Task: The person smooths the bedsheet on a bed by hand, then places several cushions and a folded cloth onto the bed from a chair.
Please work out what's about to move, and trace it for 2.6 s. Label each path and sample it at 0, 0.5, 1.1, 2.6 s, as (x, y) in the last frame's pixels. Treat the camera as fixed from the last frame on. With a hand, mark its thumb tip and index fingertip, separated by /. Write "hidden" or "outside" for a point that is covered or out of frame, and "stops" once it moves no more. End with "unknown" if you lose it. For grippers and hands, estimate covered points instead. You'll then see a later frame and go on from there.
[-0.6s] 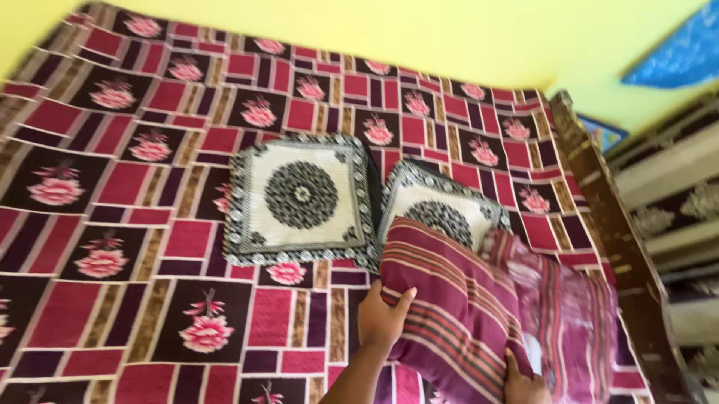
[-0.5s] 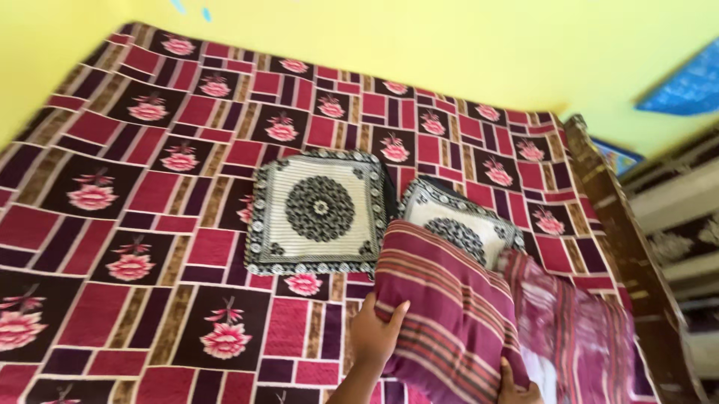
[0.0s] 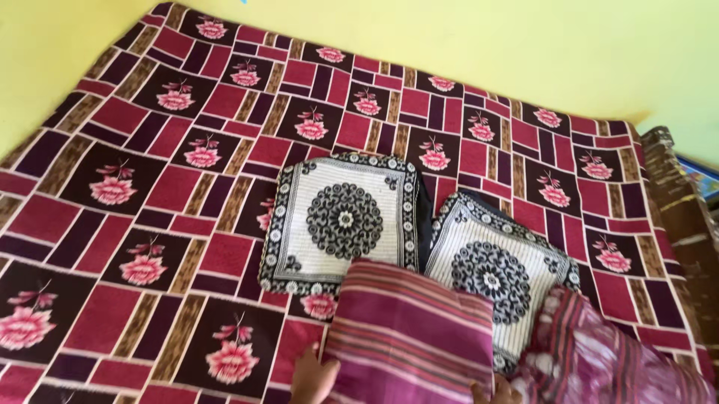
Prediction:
magenta striped cushion: (411, 334) (398, 323) stops
black and white patterned cushion: (345, 221) (348, 217) (385, 196) (354, 294)
left hand: (336, 362)/(313, 341) (311, 275)/(312, 288) (345, 229)/(340, 247) (354, 312)/(354, 286)
right hand: (470, 363)/(492, 355) (408, 285)/(423, 279) (464, 230)/(463, 230) (363, 318)/(369, 291)

